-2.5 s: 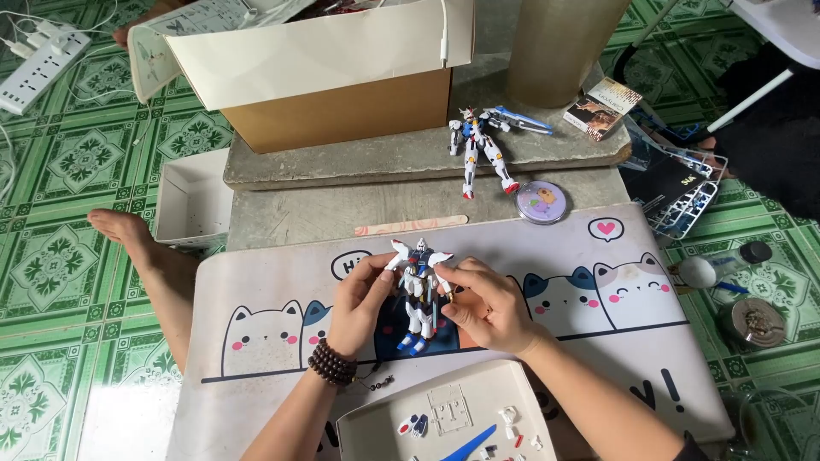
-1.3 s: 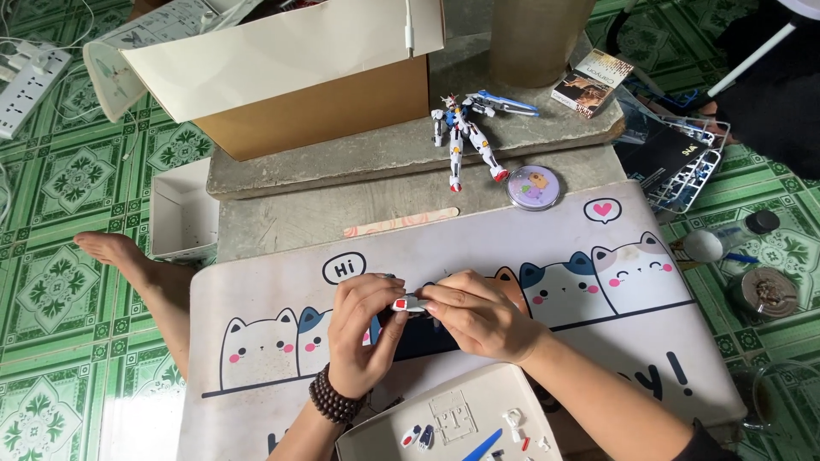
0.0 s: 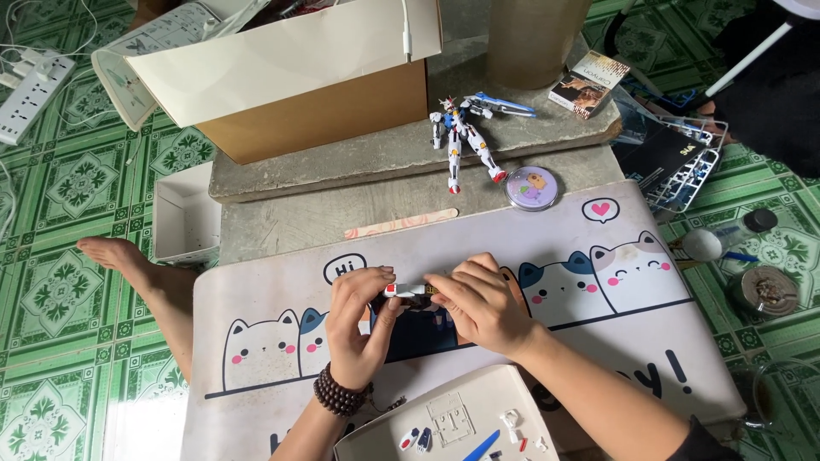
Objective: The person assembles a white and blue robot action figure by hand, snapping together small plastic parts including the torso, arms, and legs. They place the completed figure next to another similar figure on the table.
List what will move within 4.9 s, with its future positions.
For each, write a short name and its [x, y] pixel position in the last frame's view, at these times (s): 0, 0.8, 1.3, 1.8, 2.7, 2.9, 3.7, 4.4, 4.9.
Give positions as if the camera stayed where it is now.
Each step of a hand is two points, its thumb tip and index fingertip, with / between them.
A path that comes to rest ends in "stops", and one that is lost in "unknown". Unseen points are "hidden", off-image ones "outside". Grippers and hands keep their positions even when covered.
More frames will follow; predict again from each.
white and blue robot figure with blue feet: [415, 296] [416, 296] [416, 296] [415, 285] [414, 274] [413, 276] [427, 262] [411, 269] [412, 263]
left hand: [404, 301]/[394, 282] [406, 300]/[396, 280] [405, 301]/[397, 283] [387, 298]/[363, 249] [384, 282]/[369, 247] [385, 283]/[371, 252] [371, 276]/[393, 261] [381, 291]/[383, 247] [372, 305]/[389, 259]
right hand: [434, 291]/[426, 276] [430, 293]/[424, 281] [432, 295]/[424, 284] [447, 264]/[439, 256] [424, 287]/[430, 238] [424, 287]/[431, 239] [441, 267]/[443, 225] [431, 272]/[424, 231] [434, 265]/[427, 228]

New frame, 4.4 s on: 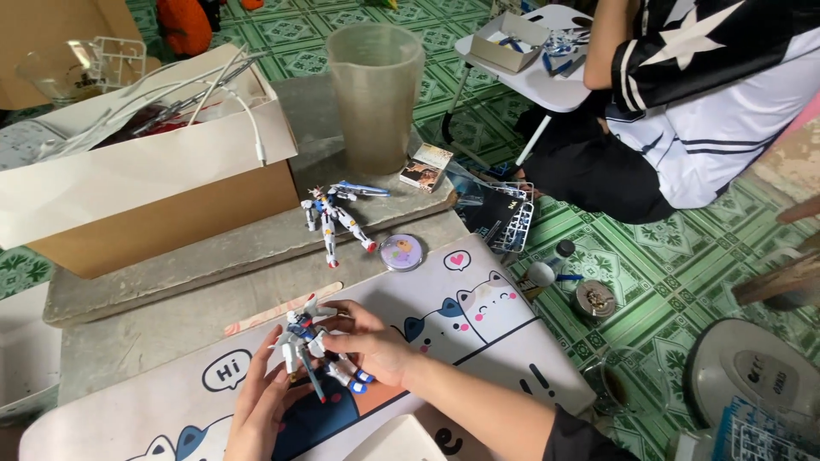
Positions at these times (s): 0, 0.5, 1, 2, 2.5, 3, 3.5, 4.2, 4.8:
white and blue robot figure with blue feet: [313, 346] [314, 339] [311, 340] [326, 338] [330, 349] [324, 358] [316, 371] [322, 360] [323, 359]
left hand: [284, 377]/[281, 331] [278, 395]/[291, 342] [285, 390]/[289, 346] [307, 383]/[309, 350] [314, 381]/[320, 358] [313, 377]/[320, 368] [303, 396]/[301, 381] [304, 379]/[300, 374] [308, 380]/[297, 362]
right hand: [331, 343]/[319, 306] [333, 336]/[322, 302] [329, 339]/[320, 310] [343, 336]/[327, 306] [345, 331]/[321, 315] [339, 343]/[317, 321] [330, 355]/[314, 333] [358, 369]/[331, 346] [349, 351]/[331, 331]

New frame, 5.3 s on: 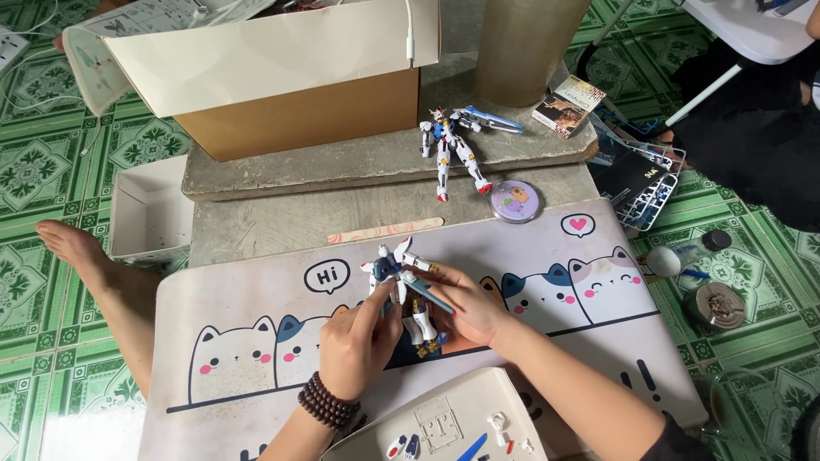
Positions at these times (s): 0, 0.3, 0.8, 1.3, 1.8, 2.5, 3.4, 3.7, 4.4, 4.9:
left hand: [389, 306]/[388, 281] [382, 300]/[384, 292] [397, 306]/[390, 298] [394, 306]/[381, 286] [361, 299]/[371, 294] [404, 307]/[393, 307] [395, 301]/[395, 291] [392, 305]/[392, 295] [395, 305]/[392, 297] [363, 287]/[397, 286]
right hand: [430, 289]/[416, 266] [430, 286]/[413, 274] [431, 279]/[408, 268] [448, 264]/[413, 269] [427, 286]/[410, 279] [414, 287]/[399, 278] [417, 297]/[411, 283] [414, 300]/[412, 286] [409, 303]/[409, 286] [429, 269]/[420, 264]

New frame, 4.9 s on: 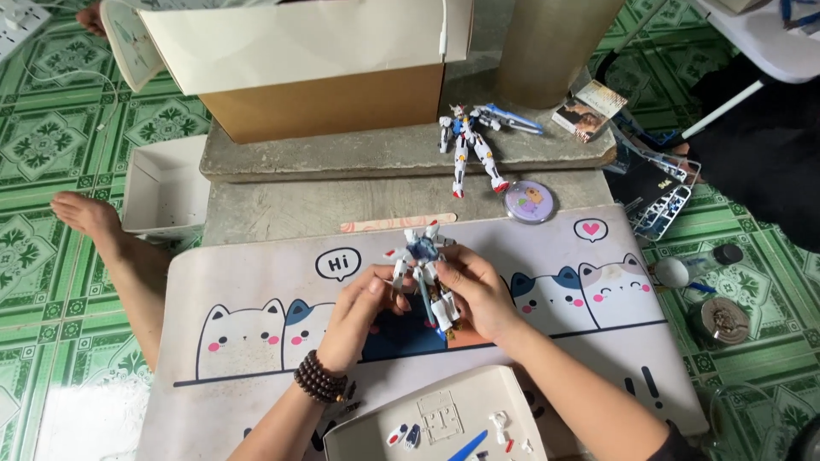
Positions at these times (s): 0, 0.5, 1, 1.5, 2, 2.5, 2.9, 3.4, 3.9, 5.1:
white and blue robot figure with blue feet: [425, 270] [427, 270] [426, 266] [407, 259] [421, 257] [442, 255] [449, 254] [442, 258] [448, 257] [427, 259]
left hand: [376, 277]/[409, 278] [413, 312]/[407, 268] [429, 326]/[402, 251] [422, 308]/[386, 252] [424, 310]/[396, 267] [437, 326]/[422, 272] [424, 311]/[428, 270] [428, 316]/[415, 261] [429, 316]/[413, 253] [416, 295]/[408, 270]
right hand: [441, 263]/[433, 258] [444, 268]/[434, 252] [444, 270]/[438, 249] [438, 263]/[431, 235] [430, 274]/[427, 253] [448, 262]/[445, 248] [457, 257]/[454, 248] [453, 269]/[452, 251] [459, 280]/[458, 249] [437, 285]/[445, 225]

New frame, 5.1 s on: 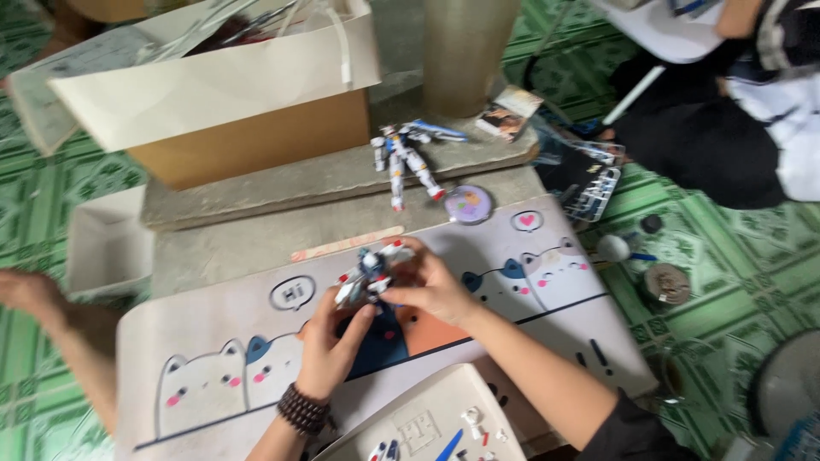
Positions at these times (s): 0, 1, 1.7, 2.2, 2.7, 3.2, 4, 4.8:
white and blue robot figure with blue feet: [377, 278] [340, 207] [333, 203] [335, 202] [333, 205] [335, 203] [317, 203] [293, 206]
left hand: [371, 315]/[360, 292] [344, 229]/[337, 227] [335, 227]/[317, 210] [336, 226]/[320, 211] [338, 229]/[321, 212] [342, 235]/[310, 205] [323, 231]/[304, 205] [315, 238]/[301, 207]
right hand: [391, 302]/[389, 243] [355, 239]/[373, 204] [349, 243]/[368, 206] [349, 244]/[359, 216] [354, 251]/[349, 231] [355, 252]/[344, 225] [343, 265]/[348, 238] [347, 250]/[340, 242]

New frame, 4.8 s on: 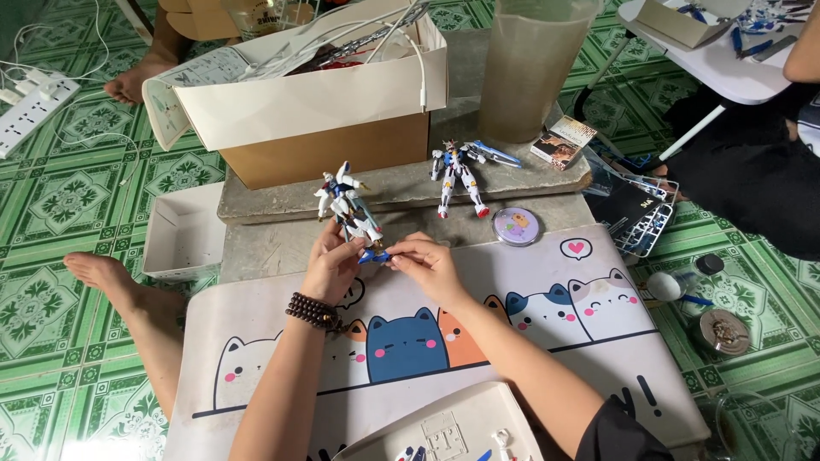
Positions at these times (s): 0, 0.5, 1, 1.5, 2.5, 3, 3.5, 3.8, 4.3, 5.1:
white and blue robot figure with blue feet: [350, 210] [347, 218] [357, 218] [352, 223] [351, 224] [350, 227] [350, 228] [346, 222] stops
small blue robot foot piece: hidden hidden hidden hidden hidden hidden [394, 259] [409, 276] [402, 297] [401, 256]
left hand: [367, 242]/[357, 212] [362, 248]/[359, 218] [369, 243]/[360, 213] [381, 249]/[357, 218] [389, 250]/[360, 221] [378, 256]/[361, 229] [385, 248]/[361, 227] [381, 243]/[354, 224] stops
right hand: [394, 257]/[388, 249] [389, 262]/[389, 251] [388, 269]/[389, 236] [386, 268]/[390, 239] [400, 251]/[400, 241] [397, 259]/[401, 245] [399, 243]/[399, 237] [405, 238]/[400, 239] [409, 311]/[397, 293] [405, 266]/[397, 249]

